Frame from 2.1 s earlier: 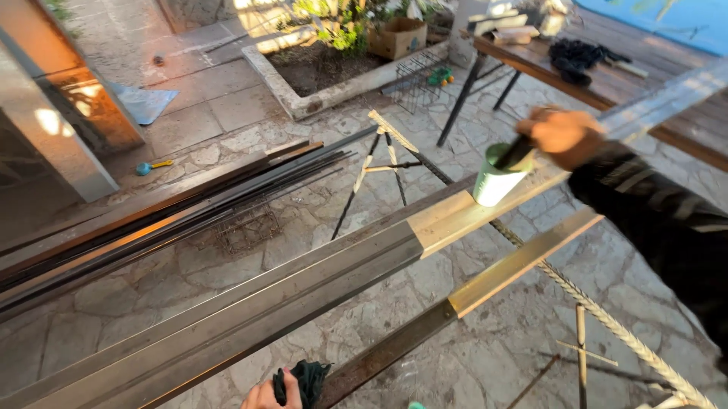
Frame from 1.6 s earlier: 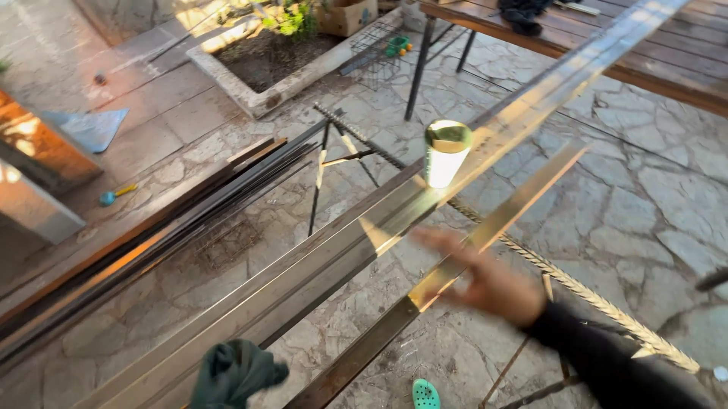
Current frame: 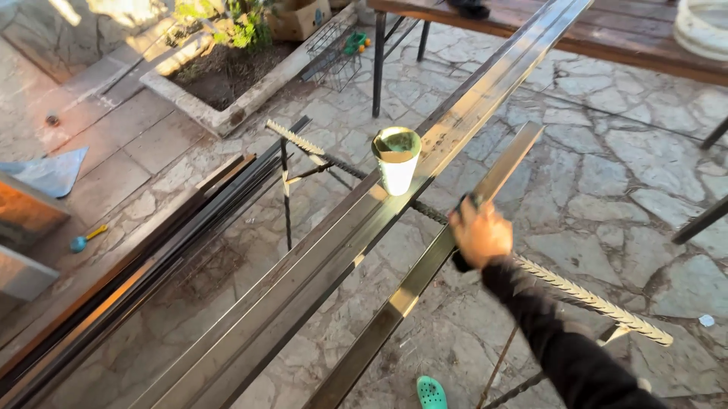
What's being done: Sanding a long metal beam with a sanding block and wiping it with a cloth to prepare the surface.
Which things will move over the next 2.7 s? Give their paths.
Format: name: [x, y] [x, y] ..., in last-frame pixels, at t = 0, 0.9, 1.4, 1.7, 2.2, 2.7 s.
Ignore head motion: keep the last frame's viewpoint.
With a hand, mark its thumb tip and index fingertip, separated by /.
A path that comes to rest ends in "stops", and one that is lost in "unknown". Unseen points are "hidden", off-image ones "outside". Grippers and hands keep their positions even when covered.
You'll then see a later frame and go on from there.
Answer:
dark green cloth: [466, 233] [461, 235] [459, 237] [447, 260] [425, 305] outside
right hand: [450, 214]/[462, 203] [445, 219]/[463, 202] [447, 193]/[466, 184] [436, 238]/[451, 216] [425, 266]/[434, 235] [351, 396]/[346, 349]

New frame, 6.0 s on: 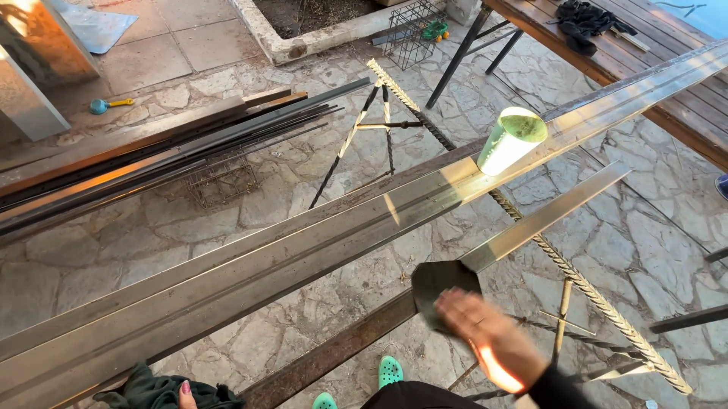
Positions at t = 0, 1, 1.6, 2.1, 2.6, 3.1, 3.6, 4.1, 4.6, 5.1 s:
dark green cloth: hidden hidden hidden [176, 398] [175, 400] [171, 407] [177, 405] [187, 398] [203, 400] [200, 403]
dark sandpaper sheet: [445, 293] [440, 308] [424, 316] [467, 275] [428, 281] [433, 308] [435, 289] [386, 346] [414, 319] [401, 301]
right hand: [469, 328]/[443, 305] [401, 346]/[427, 282] [380, 364]/[404, 280] [434, 295]/[464, 245] [377, 313]/[413, 251] [392, 350]/[413, 284] [384, 308]/[418, 254] [331, 394]/[366, 311] [370, 358]/[404, 292] [359, 338]/[378, 277]

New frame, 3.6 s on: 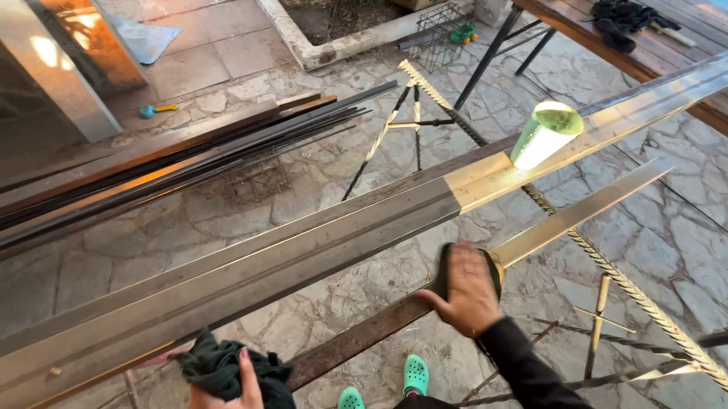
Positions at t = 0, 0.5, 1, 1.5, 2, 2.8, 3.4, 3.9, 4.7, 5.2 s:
dark green cloth: [231, 369] [238, 364] [251, 369] stops
dark sandpaper sheet: [468, 276] [421, 326] [447, 305] [435, 288] [427, 342] [434, 326] [421, 341] [455, 301] [442, 293] [410, 350]
left hand: [243, 351]/[213, 355] [251, 349]/[225, 372] [257, 351]/[227, 370] stops
right hand: [419, 292]/[452, 242] [370, 366]/[403, 291] [405, 337]/[438, 276] [394, 319]/[412, 262] [401, 403]/[404, 314] [402, 367]/[416, 298] [383, 398]/[400, 312] [419, 334]/[443, 271] [400, 320]/[425, 260] [377, 405]/[390, 318]

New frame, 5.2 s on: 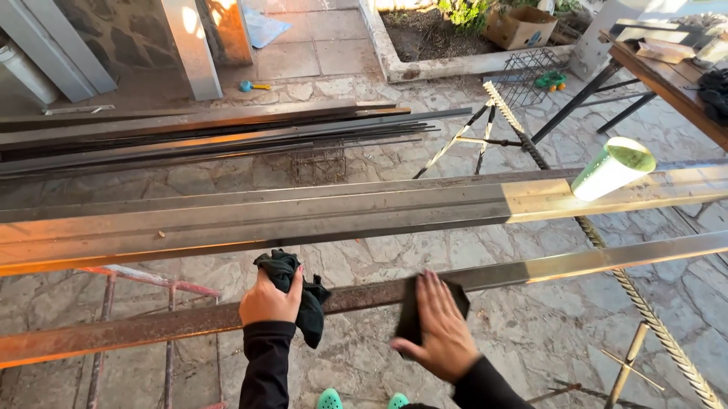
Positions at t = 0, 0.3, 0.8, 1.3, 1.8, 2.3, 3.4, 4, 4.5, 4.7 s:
dark sandpaper sheet: [431, 307] [426, 297] [443, 297] [444, 279] [410, 305] [461, 287] [452, 287] [414, 305] [439, 287] [407, 321]
right hand: [390, 343]/[421, 276] [382, 330]/[416, 266] [404, 321]/[444, 267] [398, 297]/[438, 250] [366, 341]/[405, 272] [418, 307]/[465, 260] [411, 300]/[456, 257] [380, 351]/[402, 279] [408, 305]/[438, 254] [384, 349]/[397, 283]

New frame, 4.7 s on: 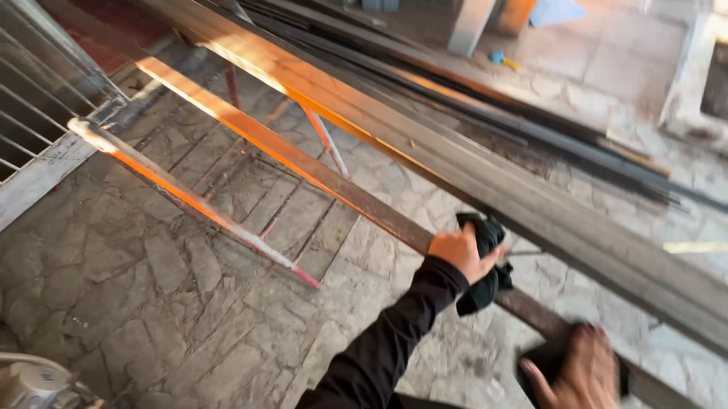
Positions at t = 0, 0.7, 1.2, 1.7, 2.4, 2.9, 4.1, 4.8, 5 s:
dark green cloth: [483, 261] [483, 256] [484, 256] [481, 258] [479, 257] [478, 255] [474, 254] [475, 253] [474, 247]
dark sandpaper sheet: [571, 364] [563, 347] [604, 353] [554, 341] [586, 360] [640, 369] [628, 352] [640, 355] [597, 351]
left hand: [503, 249]/[469, 236] [499, 242]/[468, 229] [501, 241]/[469, 228] [494, 242]/[471, 235] stops
right hand: [525, 365]/[587, 324] [513, 349]/[580, 318] [560, 334]/[619, 324] [498, 346]/[568, 313] [523, 364]/[604, 336] [581, 351]/[667, 348] [575, 315]/[659, 337] [589, 320]/[663, 332] [531, 337]/[610, 322]

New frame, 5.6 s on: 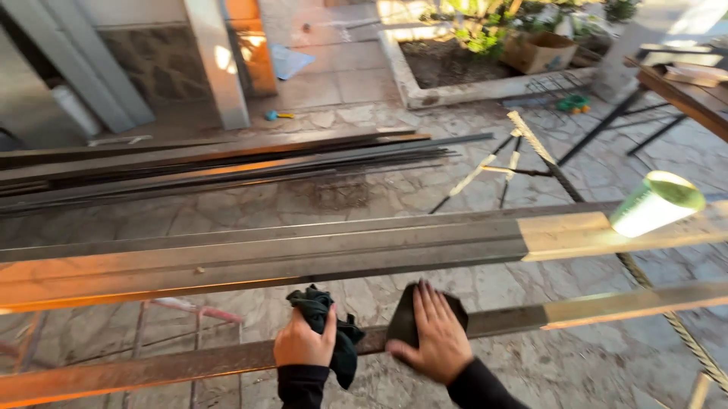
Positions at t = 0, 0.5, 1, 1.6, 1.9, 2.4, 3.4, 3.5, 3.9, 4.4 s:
dark sandpaper sheet: [425, 317] [423, 334] [402, 324] [421, 327] [417, 336] [400, 321] [417, 323] [414, 344] [430, 347] [443, 321]
right hand: [386, 348]/[414, 286] [394, 384]/[408, 307] [368, 363]/[392, 290] [387, 368]/[409, 296] [386, 383]/[405, 304] [360, 357]/[392, 292] [379, 361]/[410, 291] [383, 403]/[404, 313] [396, 407]/[420, 318] [405, 355]/[437, 292]

